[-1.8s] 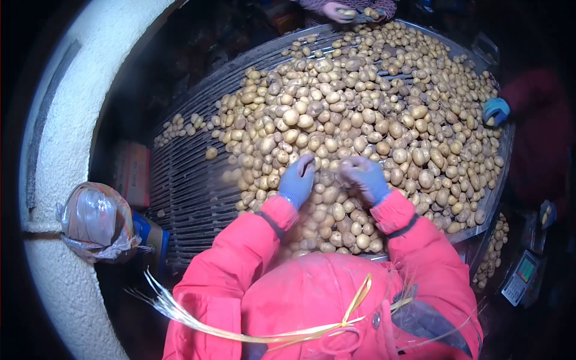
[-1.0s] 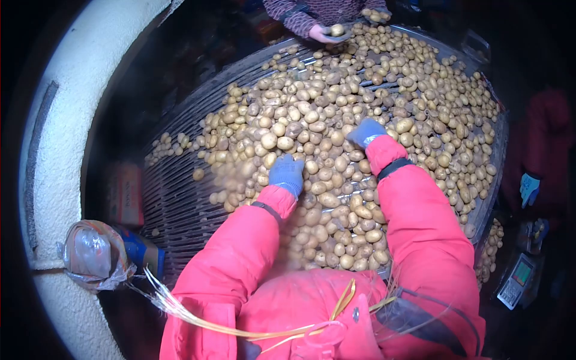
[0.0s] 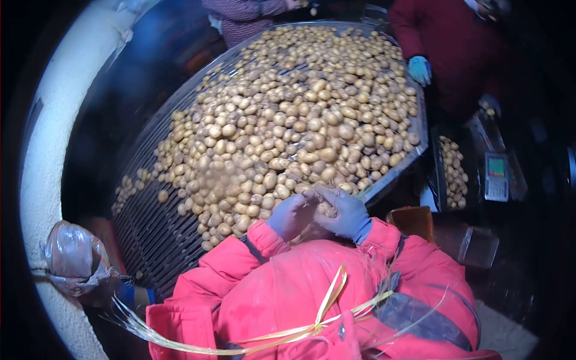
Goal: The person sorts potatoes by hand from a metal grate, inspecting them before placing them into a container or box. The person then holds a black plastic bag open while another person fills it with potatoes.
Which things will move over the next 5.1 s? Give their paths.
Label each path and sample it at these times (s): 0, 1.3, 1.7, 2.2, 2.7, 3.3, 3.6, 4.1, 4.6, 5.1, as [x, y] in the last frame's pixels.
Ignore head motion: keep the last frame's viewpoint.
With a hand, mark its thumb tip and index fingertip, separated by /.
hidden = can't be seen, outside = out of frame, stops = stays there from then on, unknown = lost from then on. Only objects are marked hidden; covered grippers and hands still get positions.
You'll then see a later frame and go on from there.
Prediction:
handful of potatoes: hidden hidden hidden hidden hidden hidden hidden [315, 120] [316, 124] [311, 141]
left hand: [305, 194]/[322, 193] [327, 190]/[338, 188] [237, 210]/[237, 202] [228, 258]/[217, 253] stops
right hand: [316, 216]/[317, 186] [491, 253]/[494, 251] [417, 189]/[423, 177] [306, 170]/[301, 153] [322, 126]/[317, 113] [335, 82]/[341, 68] [338, 114]/[339, 97] [319, 106]/[302, 113] [316, 129]/[306, 115] [303, 142]/[302, 136]

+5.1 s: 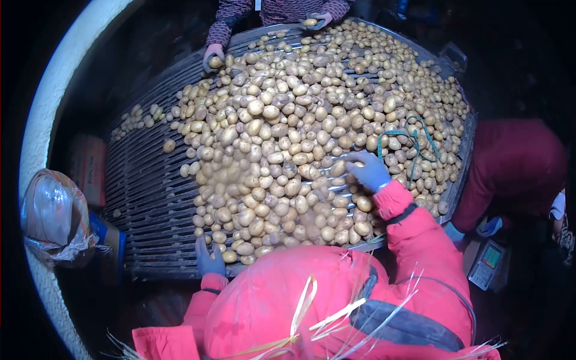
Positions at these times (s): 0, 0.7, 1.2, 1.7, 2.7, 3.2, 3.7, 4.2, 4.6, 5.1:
handful of potatoes: [355, 168] [334, 185] [309, 212] [307, 215] [316, 267] [366, 298] [442, 332] hidden hidden hidden
left hand: [216, 245]/[203, 236] [216, 247]/[203, 237] [222, 224]/[210, 213] [251, 207]/[250, 200] [280, 251]/[289, 237] [296, 253]/[302, 249] [294, 247]/[299, 242] [288, 238]/[293, 232] [288, 254]/[291, 221] [253, 236]/[239, 207]
right hand: [347, 167]/[347, 158] [335, 196]/[336, 179] [310, 222]/[310, 203] [304, 225]/[310, 206] [329, 251]/[316, 250] [384, 294]/[378, 289] [444, 340]/[441, 330] [404, 277]/[398, 271] [417, 256]/[418, 252] [362, 186]/[365, 176]

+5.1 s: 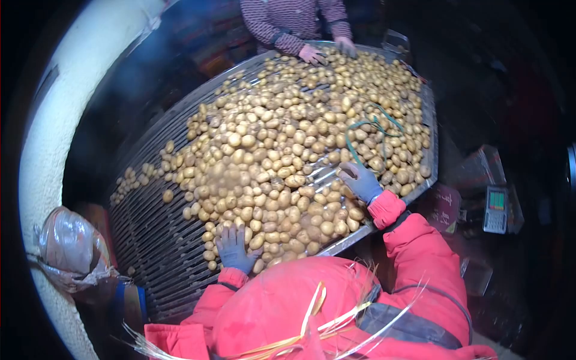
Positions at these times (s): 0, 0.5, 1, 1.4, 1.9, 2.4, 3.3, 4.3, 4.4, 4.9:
handful of potatoes: hidden hidden hidden hidden hidden hidden hidden [329, 189] [343, 176] [341, 261]
left hand: [262, 249]/[242, 226] [231, 241]/[212, 230] [255, 168]/[236, 144] [235, 134]/[224, 120] [207, 128]/[203, 119] [226, 151]/[227, 145] [261, 251]/[253, 233] [238, 193]/[227, 177] [238, 193]/[225, 174] [240, 202]/[232, 190]
right hand: [340, 175]/[341, 166] [247, 155]/[247, 130] [231, 133]/[232, 116] [236, 112]/[237, 101] [255, 93]/[254, 80] [278, 91]/[283, 83] [277, 182]/[277, 169] [325, 192]/[322, 175] [338, 179]/[342, 158] [329, 249]/[324, 252]

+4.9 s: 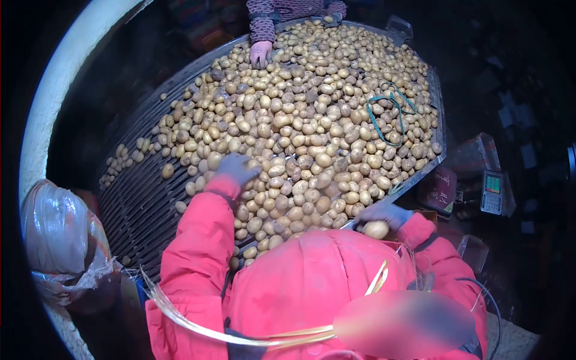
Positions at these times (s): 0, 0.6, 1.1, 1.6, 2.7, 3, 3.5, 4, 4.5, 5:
handful of potatoes: [375, 229] [346, 207] [338, 199] [342, 203] [317, 200] [324, 208] [324, 213] [331, 209] [379, 208] [429, 245]
yellow potato: hidden hidden hidden hidden hidden hidden hidden [256, 175] [350, 209] hidden
left hand: [258, 172]/[247, 160] [268, 237]/[262, 217] [221, 236]/[206, 224] [284, 244]/[282, 225] [267, 221]/[261, 209] [219, 173]/[207, 161] [250, 176]/[244, 169] [257, 178]/[262, 168] [348, 188]/[360, 191] [433, 240]/[435, 231]
right hand: [364, 217]/[357, 221] [333, 197]/[333, 188] [333, 202]/[330, 188] [337, 209]/[324, 193] [316, 190]/[302, 184] [326, 192]/[310, 197] [324, 200]/[311, 207] [335, 195]/[317, 198] [396, 198]/[374, 188] [442, 243]/[433, 235]

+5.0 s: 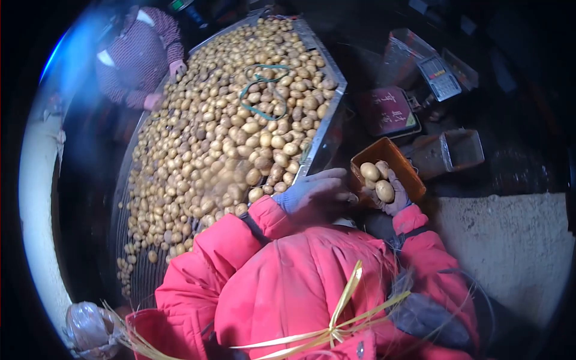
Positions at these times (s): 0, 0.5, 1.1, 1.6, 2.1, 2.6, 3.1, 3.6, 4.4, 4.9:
handful of potatoes: [378, 181] [395, 182] hidden hidden hidden hidden hidden hidden hidden hidden
left hand: [336, 188]/[345, 172] [315, 185]/[325, 179] [269, 200]/[268, 191] [244, 270]/[221, 260] [212, 280]/[194, 281] [229, 297]/[218, 288] [212, 279]/[202, 271] [218, 285]/[211, 282] [169, 237]/[167, 235] [172, 235]/[167, 235]
right hand: [391, 170]/[378, 168] [404, 173]/[391, 170] [388, 164]/[383, 164] [246, 163]/[245, 143] [247, 191]/[231, 184] [243, 227]/[232, 208] [244, 237]/[232, 222] [240, 235]/[230, 222] [250, 209]/[253, 217] [251, 206]/[254, 214]

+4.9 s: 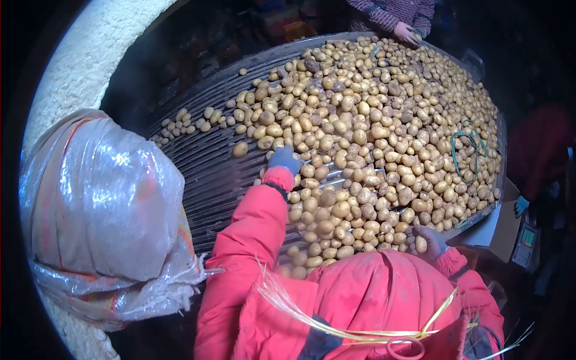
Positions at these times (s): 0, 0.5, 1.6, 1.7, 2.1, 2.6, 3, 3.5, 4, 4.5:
small oval potato: [420, 244] [421, 244] [420, 241] [420, 240] [422, 241] [455, 256] [467, 291] hidden hidden hidden
pale round potato: hidden [271, 140] hidden hidden [290, 174] [438, 252] [468, 279] hidden hidden hidden
large yellow potato: hidden hidden hidden hidden [301, 156] [453, 236] [476, 279] hidden hidden hidden
left hand: [301, 160]/[291, 153] [264, 128]/[274, 125] [296, 155]/[283, 142] [292, 157]/[281, 141] [302, 151]/[303, 151] [456, 223]/[453, 237] [489, 276]/[487, 280] [417, 217]/[414, 209] [303, 257]/[286, 249] [308, 262]/[291, 255]
right hand: [418, 226]/[409, 231] [419, 227]/[410, 231] [421, 223]/[411, 230] [421, 223]/[411, 229] [425, 223]/[413, 230] [468, 245]/[454, 227] [480, 286]/[475, 276] [482, 259]/[474, 253] [443, 170]/[447, 155] [380, 118]/[384, 104]

